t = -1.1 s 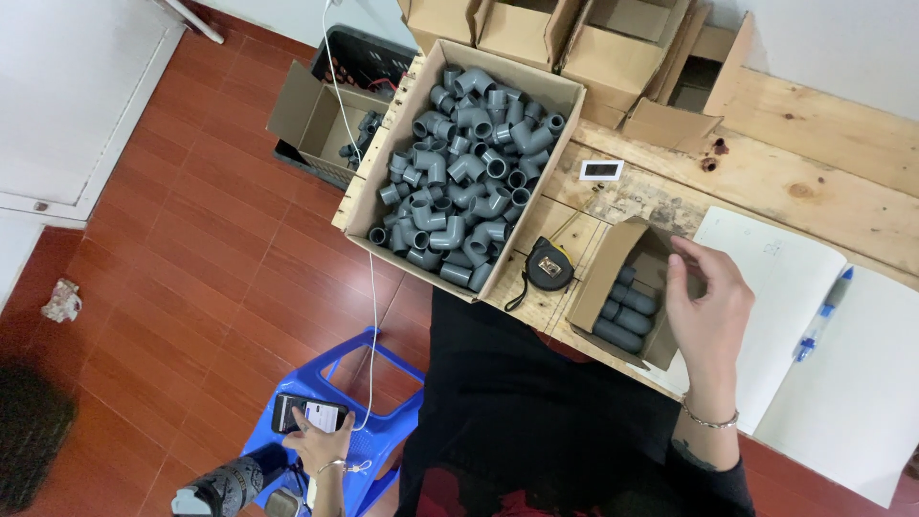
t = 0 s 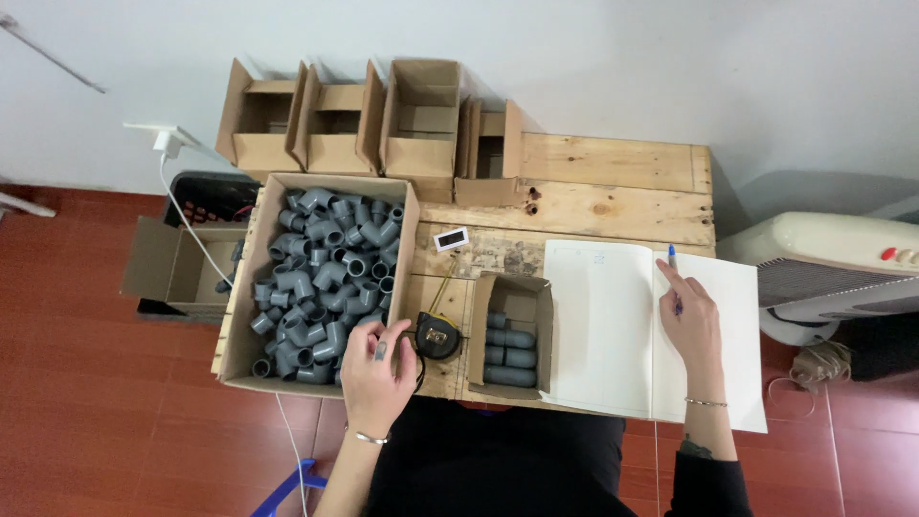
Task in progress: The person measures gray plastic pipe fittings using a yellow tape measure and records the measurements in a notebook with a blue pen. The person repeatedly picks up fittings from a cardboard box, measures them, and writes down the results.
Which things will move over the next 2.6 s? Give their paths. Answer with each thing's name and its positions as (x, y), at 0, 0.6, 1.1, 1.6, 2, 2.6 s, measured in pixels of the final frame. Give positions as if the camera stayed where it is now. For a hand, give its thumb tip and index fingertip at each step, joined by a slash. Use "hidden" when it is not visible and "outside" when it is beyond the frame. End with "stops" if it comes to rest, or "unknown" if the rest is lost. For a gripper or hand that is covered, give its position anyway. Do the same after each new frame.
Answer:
blue pen: (673, 279) (644, 268) (632, 271) (648, 275) (652, 290) (646, 286)
left hand: (401, 339)/(407, 323) (410, 327)/(406, 304) (413, 323)/(410, 301) (414, 322)/(410, 301) (411, 322)/(408, 300) (349, 315)/(348, 295)
right hand: (673, 292)/(660, 262) (633, 258)/(621, 259) (625, 258)/(622, 278) (637, 263)/(635, 256) (669, 302)/(650, 273) (609, 306)/(592, 298)

